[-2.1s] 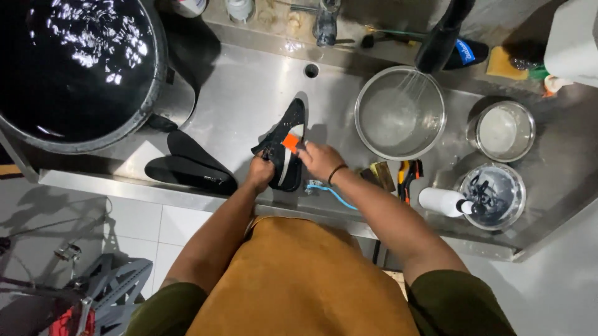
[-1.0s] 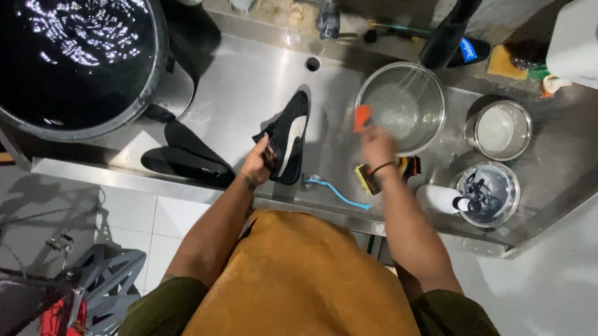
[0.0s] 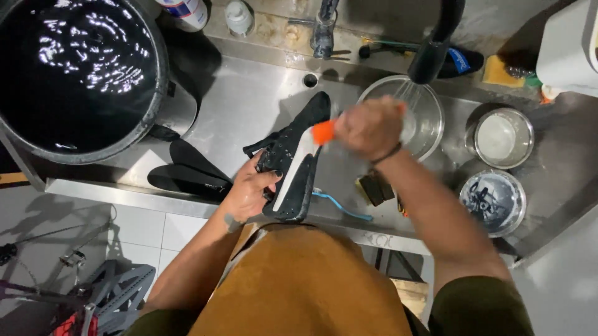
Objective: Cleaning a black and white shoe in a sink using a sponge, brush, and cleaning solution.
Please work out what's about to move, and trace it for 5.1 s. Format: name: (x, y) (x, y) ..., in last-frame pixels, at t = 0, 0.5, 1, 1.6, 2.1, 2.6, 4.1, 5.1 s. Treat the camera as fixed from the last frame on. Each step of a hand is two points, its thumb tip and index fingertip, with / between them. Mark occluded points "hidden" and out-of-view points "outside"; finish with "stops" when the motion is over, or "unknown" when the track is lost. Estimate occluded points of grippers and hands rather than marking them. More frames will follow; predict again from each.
orange-headed scrub brush with black handle: (334, 130) (315, 155) (343, 121) (391, 139) (337, 139) (350, 118) (324, 180) (346, 126)
left hand: (285, 180)/(281, 171) (279, 173)/(279, 155) (275, 172)/(279, 153) (259, 188)/(263, 156) (285, 187)/(283, 179) (283, 190)/(283, 177) (270, 180)/(265, 172) (278, 161)/(271, 158)
right hand: (348, 114)/(357, 129) (334, 127)/(343, 143) (351, 109)/(357, 126) (396, 126)/(398, 147) (356, 120)/(361, 144) (360, 110)/(367, 134) (332, 163)/(345, 168) (350, 111)/(362, 137)

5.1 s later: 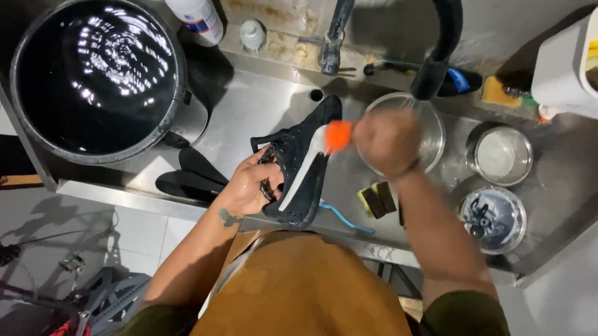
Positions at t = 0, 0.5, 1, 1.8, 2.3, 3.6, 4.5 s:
black sneaker with white stripe: (301, 164) (311, 171) (305, 158) (288, 163) (284, 132) (309, 130) (306, 157)
orange-headed scrub brush with black handle: (349, 134) (334, 153) (320, 198) (340, 150) (368, 132) (369, 222) (369, 222)
white spray bottle with black nozzle: (453, 225) (453, 225) (453, 225) (453, 225) (453, 225) (453, 225) (411, 213)
left hand: (283, 168)/(277, 165) (298, 178)/(302, 159) (295, 165)/(298, 157) (293, 149)/(293, 146) (282, 129)/(273, 129) (272, 162)/(279, 145) (295, 174)/(292, 171)
right hand: (353, 123)/(363, 148) (346, 133)/(359, 150) (338, 163)/(354, 184) (351, 133)/(358, 148) (366, 146)/(371, 150) (412, 225)/(418, 223) (426, 202)/(455, 189)

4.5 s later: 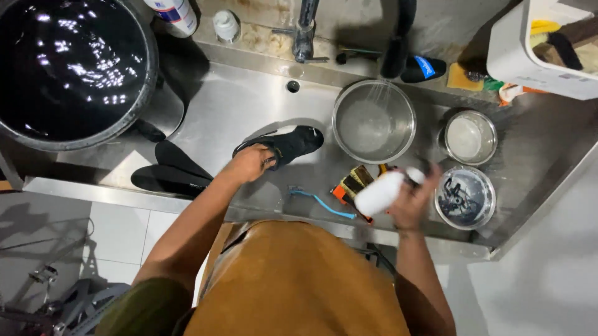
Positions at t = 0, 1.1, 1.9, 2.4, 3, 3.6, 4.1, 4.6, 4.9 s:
black sneaker with white stripe: (285, 145) (266, 138) (282, 125) (275, 112) (273, 98) (277, 139) (281, 143) (263, 138) (266, 130)
white spray bottle with black nozzle: (386, 191) (294, 193) (295, 187) (296, 186) (295, 199) (300, 175) (303, 183) (404, 199) (417, 216)
left hand: (275, 162)/(272, 159) (273, 158)/(280, 143) (262, 141)/(271, 129) (267, 137)/(264, 120) (289, 143)/(283, 116) (280, 161)/(280, 166) (280, 166)/(277, 174) (257, 166)/(261, 159) (252, 159)/(254, 157)
right hand: (400, 179)/(425, 165) (299, 168)/(310, 146) (305, 164)/(320, 143) (305, 161)/(318, 137) (303, 175)/(317, 151) (298, 147)/(307, 120) (308, 153)/(320, 128) (418, 206)/(452, 200) (428, 220)/(456, 219)

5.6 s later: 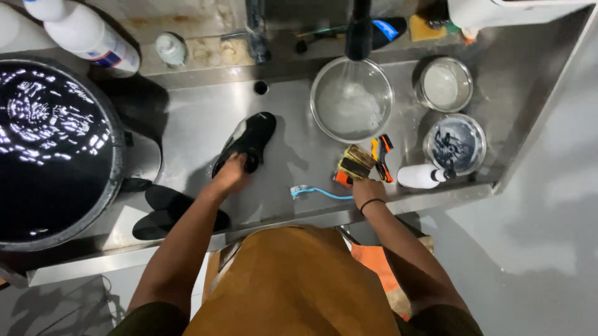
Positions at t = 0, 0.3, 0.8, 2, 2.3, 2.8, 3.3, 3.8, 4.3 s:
black sneaker with white stripe: (246, 143) (246, 148) (246, 150) (238, 165) (237, 154) (236, 152) (241, 157) (240, 149) (245, 140)
orange-headed scrub brush with black handle: (349, 181) (327, 178) (324, 92) (226, 118) (269, 120) (252, 120) (279, 126) (276, 124) (283, 123)
left hand: (246, 174)/(246, 159) (244, 181)/(246, 172) (251, 171)/(253, 168) (235, 163)/(241, 161) (223, 153)/(237, 153) (225, 151)/(239, 156) (238, 154)/(244, 163) (259, 159)/(258, 172) (259, 157)/(262, 158)
right hand: (359, 185)/(360, 195) (349, 186)/(351, 185) (345, 109)/(350, 111) (256, 134)/(265, 131) (287, 132)/(293, 135) (270, 128)/(277, 130) (287, 131)/(294, 135) (282, 140)/(286, 141) (285, 138)/(288, 141)

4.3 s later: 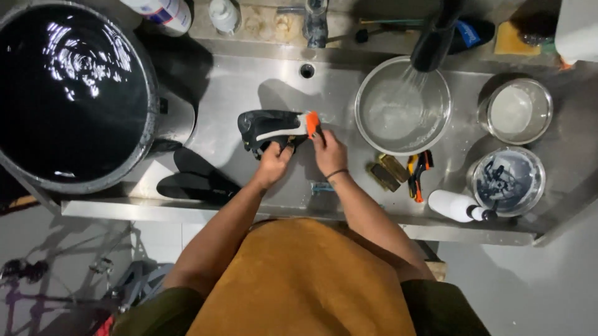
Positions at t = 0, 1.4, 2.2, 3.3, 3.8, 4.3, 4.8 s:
black sneaker with white stripe: (275, 131) (271, 127) (269, 122) (263, 124) (265, 125) (271, 123) (281, 124)
orange-headed scrub brush with black handle: (316, 128) (381, 111) (307, 133) (296, 140) (288, 145) (297, 136) (298, 127)
left hand: (285, 151)/(288, 152) (277, 142)/(268, 131) (275, 158)/(269, 128) (271, 158)/(247, 117) (270, 156)/(243, 116) (280, 164)/(253, 119) (293, 166)/(278, 148)
right hand: (315, 137)/(318, 141) (377, 121)/(380, 126) (305, 139)/(312, 141) (297, 146)/(301, 149) (292, 147)/(297, 148) (299, 143)/(303, 144) (301, 136)/(306, 139)

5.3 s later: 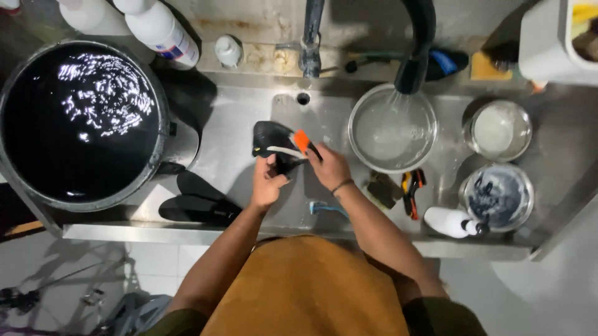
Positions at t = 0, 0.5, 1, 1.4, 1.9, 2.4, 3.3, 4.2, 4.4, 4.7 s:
black sneaker with white stripe: (278, 146) (286, 149) (299, 152) (283, 142) (280, 145) (273, 143) (245, 149) stops
orange-headed scrub brush with black handle: (306, 146) (308, 152) (317, 161) (375, 141) (288, 147) (313, 155) (289, 157) (291, 158) (267, 152) (296, 156)
left hand: (285, 177)/(276, 149) (291, 181)/(289, 148) (299, 182)/(304, 156) (289, 173)/(291, 144) (291, 173)/(290, 142) (278, 175)/(277, 159) (258, 179)/(248, 177) (262, 185)/(258, 174) (265, 183)/(266, 166) (260, 186)/(255, 175)
right hand: (309, 153)/(317, 158) (309, 154)/(315, 152) (320, 165)/(329, 160) (371, 150)/(379, 156) (297, 155)/(307, 154) (314, 161)/(321, 160) (288, 161)/(295, 166) (291, 161)/(299, 162) (271, 158)/(279, 157) (295, 163)/(299, 162)

